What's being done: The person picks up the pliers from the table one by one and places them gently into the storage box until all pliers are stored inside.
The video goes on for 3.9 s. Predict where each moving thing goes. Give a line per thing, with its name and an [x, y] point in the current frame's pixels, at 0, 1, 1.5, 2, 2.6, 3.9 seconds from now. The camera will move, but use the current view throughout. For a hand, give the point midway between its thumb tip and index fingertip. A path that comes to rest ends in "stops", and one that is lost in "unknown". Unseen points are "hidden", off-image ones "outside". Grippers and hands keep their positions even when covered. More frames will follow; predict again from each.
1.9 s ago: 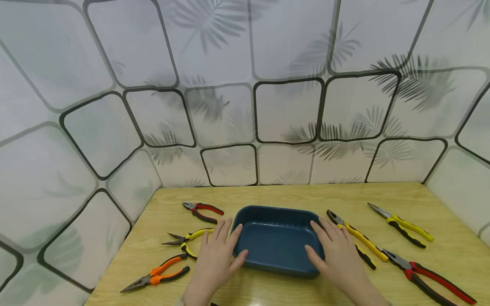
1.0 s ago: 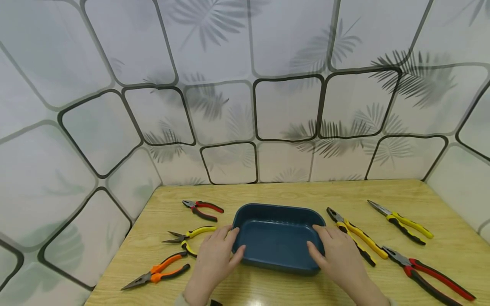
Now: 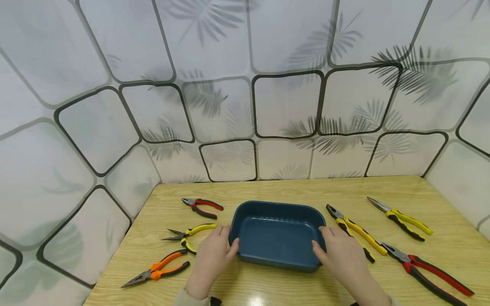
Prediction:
left hand: [235, 233] [235, 238] [235, 238] [235, 239] [234, 242] [232, 252]
right hand: [315, 237] [319, 251] [321, 256] [321, 252] [319, 244] [319, 250]

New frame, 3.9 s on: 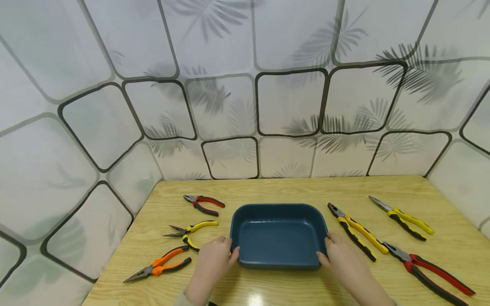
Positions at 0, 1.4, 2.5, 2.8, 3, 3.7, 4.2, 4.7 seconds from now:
left hand: [234, 249] [237, 258] [248, 272] [248, 270] [248, 266] [250, 260] stops
right hand: [321, 249] [322, 253] [322, 253] [322, 252] [322, 251] [321, 245] [319, 245] [321, 237]

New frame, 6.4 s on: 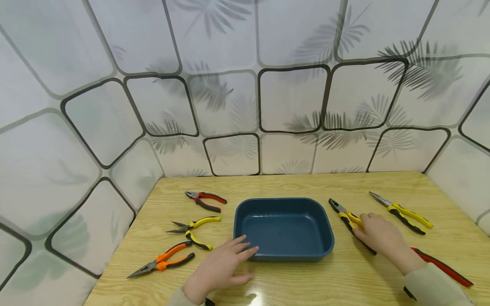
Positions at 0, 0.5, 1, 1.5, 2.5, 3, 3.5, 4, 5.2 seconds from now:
yellow and black combination pliers: [352, 221] [352, 221] [350, 220] [348, 218] [348, 219] [349, 220] [350, 219] [349, 216] [346, 213]
right hand: [358, 227] [355, 227] [352, 224] [351, 225] [352, 225] [353, 227] [354, 227] [355, 225] [350, 216]

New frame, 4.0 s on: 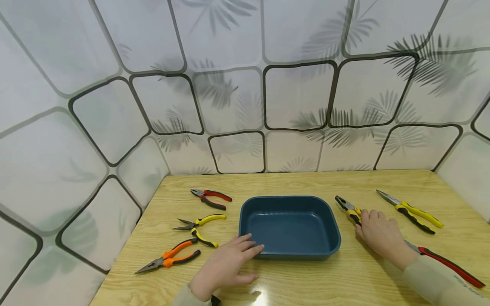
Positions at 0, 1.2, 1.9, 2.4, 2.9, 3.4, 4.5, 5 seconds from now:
yellow and black combination pliers: [357, 215] [354, 212] [339, 213] [327, 210] [321, 212] [316, 212] [304, 215] [299, 215]
right hand: [362, 224] [357, 215] [342, 215] [330, 213] [324, 213] [319, 214] [306, 217] [300, 216]

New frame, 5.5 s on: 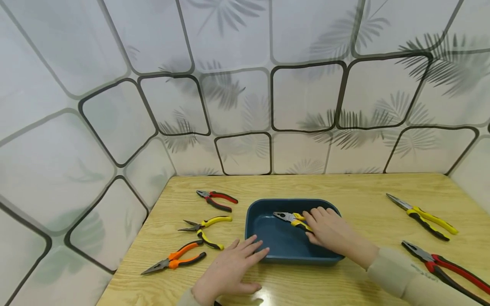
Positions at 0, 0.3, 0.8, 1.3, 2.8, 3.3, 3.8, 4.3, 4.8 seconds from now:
yellow and black combination pliers: [302, 222] [301, 222] [299, 225] [299, 227] [298, 231] stops
right hand: [304, 223] [303, 223] [300, 226] [300, 228] [299, 233] [299, 235] [299, 236] [303, 234] [305, 237]

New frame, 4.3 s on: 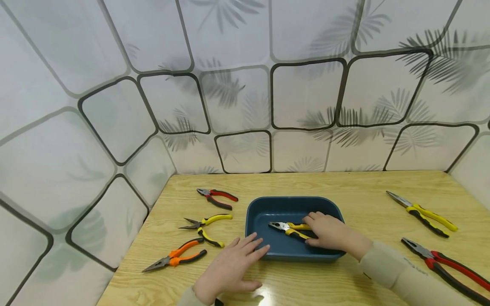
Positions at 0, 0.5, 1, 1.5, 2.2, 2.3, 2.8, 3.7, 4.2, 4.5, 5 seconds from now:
yellow and black combination pliers: [298, 229] [298, 230] [296, 233] [295, 238] [294, 242] stops
right hand: [303, 232] [305, 235] [304, 237] [303, 242] [302, 246] [302, 246] [302, 247] [301, 247] [294, 236] [293, 232] [296, 226]

